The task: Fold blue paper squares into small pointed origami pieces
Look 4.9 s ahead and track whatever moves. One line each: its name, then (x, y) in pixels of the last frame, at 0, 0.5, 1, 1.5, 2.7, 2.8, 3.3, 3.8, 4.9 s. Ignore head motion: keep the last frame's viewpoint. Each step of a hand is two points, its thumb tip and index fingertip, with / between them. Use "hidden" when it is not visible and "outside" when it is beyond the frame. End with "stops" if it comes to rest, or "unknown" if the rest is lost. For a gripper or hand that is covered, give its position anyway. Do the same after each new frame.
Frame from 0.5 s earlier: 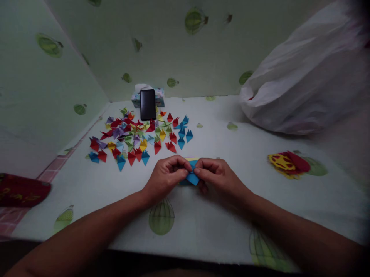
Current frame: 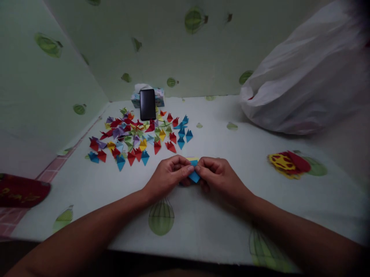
blue origami paper: (194, 172) (192, 172) (192, 170) (194, 163) (191, 165) stops
left hand: (197, 167)/(191, 169) (195, 166)/(189, 174) (193, 164)/(188, 170) (196, 173)/(191, 164) (190, 164)/(186, 165) (189, 164)/(184, 165) (188, 163)/(183, 163) (187, 161)/(182, 163) (189, 162)/(183, 166)
right hand: (193, 168)/(204, 179) (191, 167)/(198, 182) (191, 166)/(200, 178) (196, 158)/(201, 170) (192, 166)/(200, 175) (192, 166)/(199, 176) (191, 165)/(196, 177) (190, 167)/(196, 176) (188, 169)/(195, 176)

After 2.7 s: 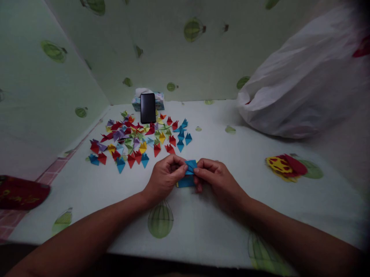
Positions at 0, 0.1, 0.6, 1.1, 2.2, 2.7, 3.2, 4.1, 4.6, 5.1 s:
left hand: (189, 166)/(185, 168) (188, 167)/(183, 168) (187, 165)/(182, 166) (186, 163)/(182, 166) (189, 165)/(182, 169) (190, 166)/(182, 160) (189, 166)/(182, 160) (194, 168)/(187, 173) stops

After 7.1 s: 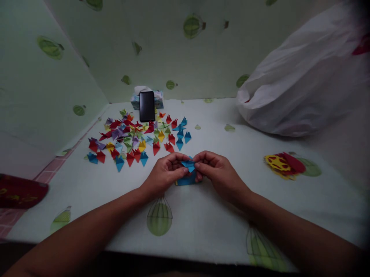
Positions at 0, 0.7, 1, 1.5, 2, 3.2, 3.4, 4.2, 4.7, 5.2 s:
left hand: (192, 170)/(189, 161) (189, 167)/(186, 160) (188, 167)/(187, 164) (187, 167)/(186, 164) (191, 172)/(190, 162) (190, 169)/(187, 166) (189, 169)/(188, 166) (189, 172)/(190, 171) (189, 167)/(184, 164) (190, 167)/(185, 162)
right hand: (192, 165)/(193, 163) (190, 166)/(191, 164) (191, 166)/(191, 164) (191, 166)/(191, 166) (193, 167)/(192, 169) (191, 167)/(192, 167) (192, 165)/(192, 168) (193, 168)/(196, 176) (197, 159)/(196, 162) (196, 163)/(196, 165)

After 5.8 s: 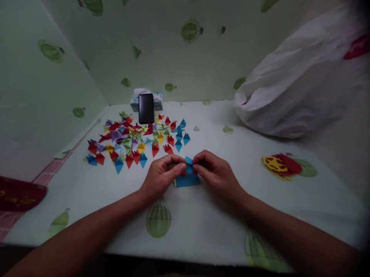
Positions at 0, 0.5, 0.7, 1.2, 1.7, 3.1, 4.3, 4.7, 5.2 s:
blue origami paper: (189, 164) (188, 167) (187, 166) (188, 168) (186, 165) (190, 171) stops
left hand: (188, 165)/(186, 164) (187, 163)/(184, 167) (188, 164)/(184, 168) (188, 168)/(185, 168) (184, 167)/(182, 168) (191, 168)/(186, 170) (190, 172)/(187, 171) (191, 172)/(186, 172) (192, 173)/(186, 174)
right hand: (194, 166)/(193, 166) (195, 167)/(192, 165) (196, 167)/(193, 169) (195, 169)/(192, 171) (191, 165)/(196, 166) (190, 168)/(197, 175) (192, 166)/(196, 173) (191, 165)/(196, 172) (191, 168)/(195, 176)

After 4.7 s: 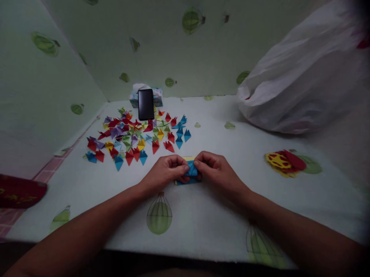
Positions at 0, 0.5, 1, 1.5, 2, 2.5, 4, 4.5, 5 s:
right hand: (192, 162)/(197, 169) (192, 165)/(196, 173) (191, 167)/(196, 175) (191, 165)/(195, 172) (192, 163)/(193, 161) (192, 168)/(189, 169) (192, 165)/(193, 165) (192, 166)/(194, 170) (193, 159)/(195, 163)

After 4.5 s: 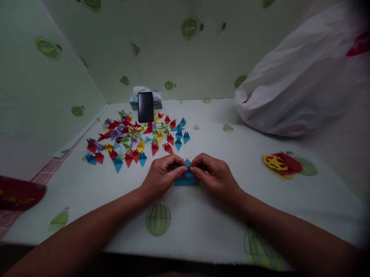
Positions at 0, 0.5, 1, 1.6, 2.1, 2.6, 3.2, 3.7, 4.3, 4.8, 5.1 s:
left hand: (187, 168)/(185, 168) (187, 166)/(185, 164) (187, 172)/(187, 168) (189, 171)/(184, 168) (188, 171)/(185, 169) (188, 171)/(185, 169) (188, 172)/(187, 171) (188, 172)/(187, 172) (188, 164)/(184, 167) stops
right hand: (191, 168)/(193, 171) (192, 161)/(194, 165) (189, 168)/(193, 172) (191, 166)/(193, 171) (191, 167)/(193, 172) (190, 167)/(192, 172) (191, 166)/(194, 174) (190, 167)/(195, 175) (191, 167)/(191, 167) stops

